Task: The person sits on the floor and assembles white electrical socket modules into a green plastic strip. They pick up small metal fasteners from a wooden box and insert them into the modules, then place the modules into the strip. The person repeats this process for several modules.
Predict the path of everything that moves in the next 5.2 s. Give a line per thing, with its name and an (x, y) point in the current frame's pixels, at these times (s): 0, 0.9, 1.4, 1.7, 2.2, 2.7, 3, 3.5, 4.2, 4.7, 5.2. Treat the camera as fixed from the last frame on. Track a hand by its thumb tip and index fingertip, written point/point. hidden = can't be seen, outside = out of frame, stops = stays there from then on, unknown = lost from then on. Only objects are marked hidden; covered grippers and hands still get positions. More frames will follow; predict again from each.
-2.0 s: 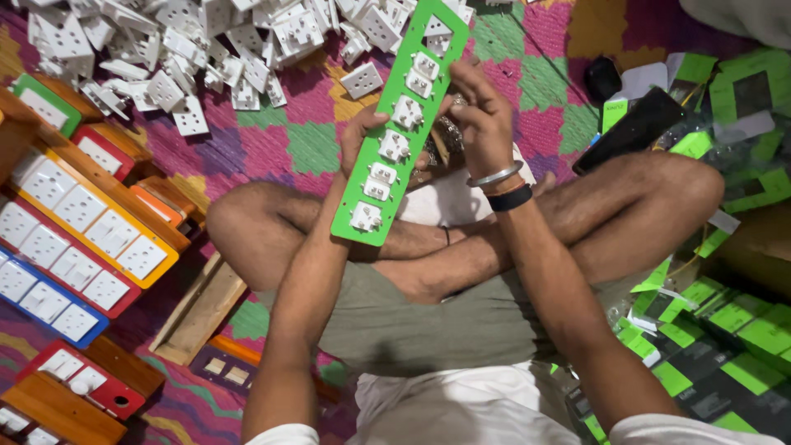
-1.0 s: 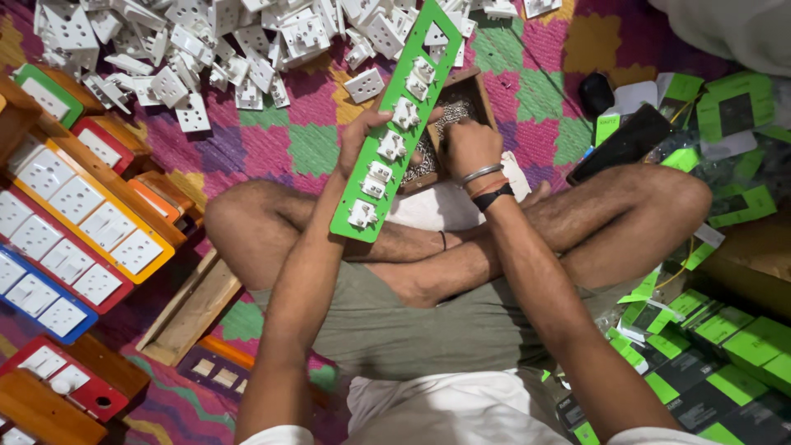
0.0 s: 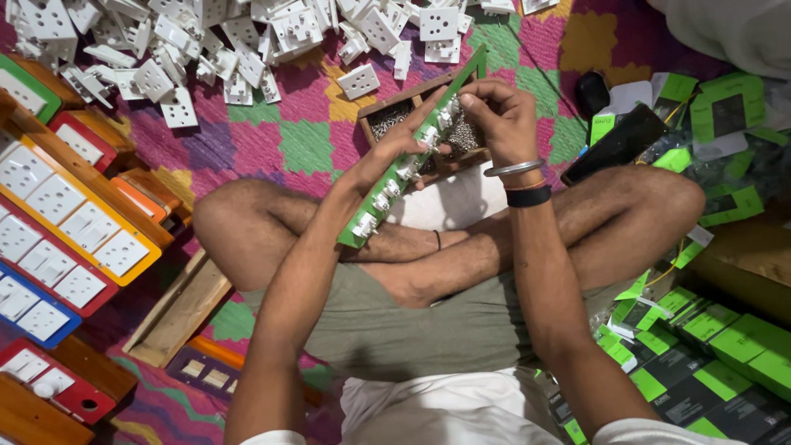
green plastic strip with white socket modules: (414, 146) (415, 143) (416, 147) (415, 145) (420, 145) (401, 130) (379, 120) (391, 129) (397, 131) stops
left hand: (425, 146)/(445, 88) (420, 147)/(439, 83) (425, 155)/(446, 88) (425, 154)/(446, 90) (428, 154)/(451, 91) (404, 129)/(413, 71) (374, 113)/(386, 59) (388, 118)/(401, 83) (396, 121)/(407, 90) stops
right hand: (464, 99)/(464, 95) (455, 98)/(461, 91) (469, 88)/(473, 86) (473, 88)/(489, 86) (472, 91)/(488, 95) (476, 92)/(483, 91) (442, 140)/(442, 136) (458, 138)/(454, 134) (441, 109)/(435, 109) (438, 109)/(434, 111) (436, 107)/(440, 107)

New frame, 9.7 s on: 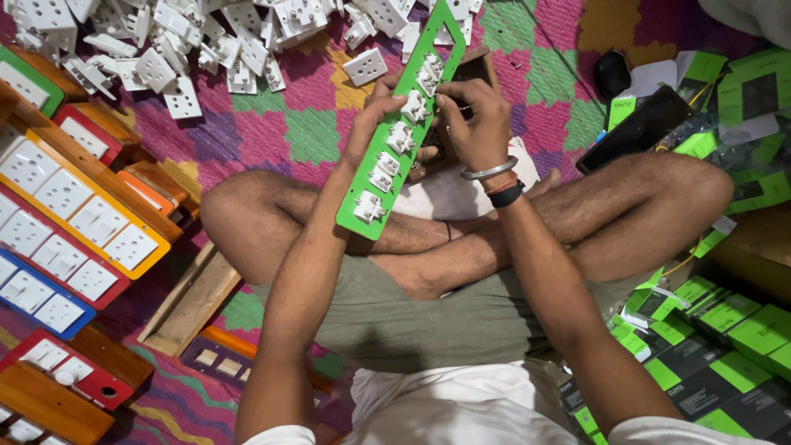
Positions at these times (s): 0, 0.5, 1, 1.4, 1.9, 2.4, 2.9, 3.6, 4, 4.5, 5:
left hand: (399, 99)/(409, 74) (412, 106)/(418, 74) (396, 99)/(410, 68) (402, 99)/(413, 72) (405, 101)/(415, 71) (410, 105)/(419, 71) (408, 104)/(417, 71) (413, 110)/(420, 71) (409, 108)/(417, 68) (412, 111)/(420, 68) (416, 117)/(420, 71)
right hand: (443, 98)/(442, 89) (445, 92)/(450, 97) (453, 92)/(456, 89) (445, 95)/(449, 88) (444, 91)/(452, 92) (450, 81)/(459, 101) (446, 97)/(449, 88) (448, 92)/(454, 89) (446, 97)/(453, 87) stops

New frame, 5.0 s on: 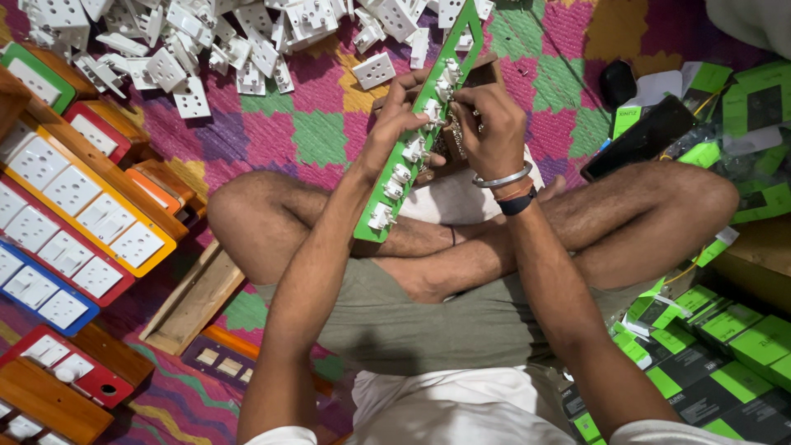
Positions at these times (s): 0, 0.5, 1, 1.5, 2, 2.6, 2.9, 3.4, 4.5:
green plastic strip with white socket modules: (420, 121) (418, 122) (419, 123) (402, 112) (402, 113) (401, 112) (401, 113) (404, 113) (415, 122)
left hand: (424, 120)/(429, 74) (423, 119)/(430, 75) (418, 115)/(429, 75) (395, 100)/(405, 55) (397, 102)/(404, 57) (397, 102)/(403, 60) (399, 102)/(405, 57) (404, 103)/(411, 61) (410, 107)/(426, 74)
right hand: (456, 103)/(459, 94) (456, 102)/(461, 97) (453, 101)/(459, 96) (484, 133)/(477, 126) (470, 130)/(462, 121) (470, 131)/(460, 124) (467, 129)/(458, 124) (466, 128)/(465, 124) (466, 96)/(458, 96)

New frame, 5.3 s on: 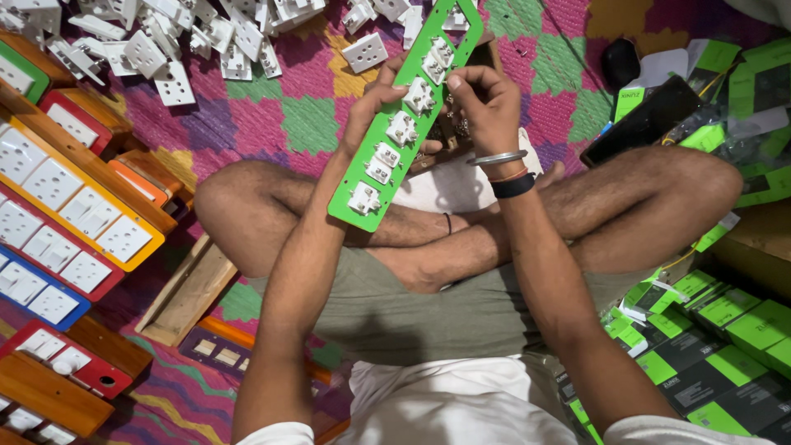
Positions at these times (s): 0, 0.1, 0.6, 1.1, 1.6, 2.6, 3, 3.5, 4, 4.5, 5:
green plastic strip with white socket modules: (407, 108) (407, 108) (406, 106) (404, 105) (404, 102) (411, 219) (411, 226) (398, 121) (400, 94) stops
left hand: (399, 90)/(415, 57) (400, 90)/(416, 57) (398, 90)/(413, 55) (396, 84)/(415, 59) (395, 83)/(411, 52) (411, 197)/(420, 175) (414, 203)/(425, 179) (400, 103)/(412, 69) (401, 77)/(414, 34) (406, 84)/(419, 38) (407, 82)/(421, 40)
right hand: (453, 79)/(452, 80) (452, 80)/(452, 80) (453, 79)/(451, 79) (451, 72)/(449, 75) (443, 83)/(447, 70) (448, 198)/(450, 190) (448, 206)/(449, 199) (442, 96)/(448, 90) (449, 72)/(449, 59) (446, 74)/(450, 69) (448, 61)/(461, 77)

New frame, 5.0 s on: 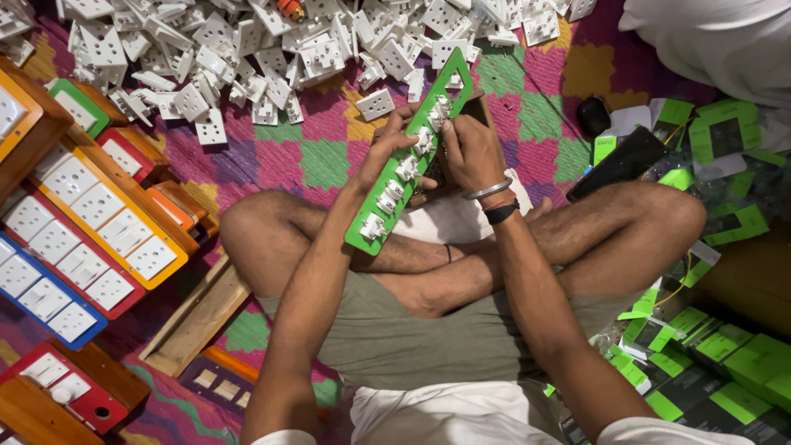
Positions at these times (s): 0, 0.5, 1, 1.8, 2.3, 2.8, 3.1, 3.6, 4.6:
left hand: (413, 138)/(424, 109) (408, 134)/(420, 105) (410, 135)/(421, 109) (413, 136)/(425, 109) (413, 135)/(425, 110) (389, 121)/(417, 102) (392, 121)/(421, 96) (393, 123)/(417, 97) (399, 130)/(408, 101)
right hand: (444, 123)/(455, 135) (448, 131)/(451, 124) (446, 133)/(448, 125) (447, 123)/(455, 134) (454, 117)/(457, 136) (468, 125)/(461, 107) (476, 120)/(455, 102) (482, 119)/(451, 122) (454, 166)/(451, 160)

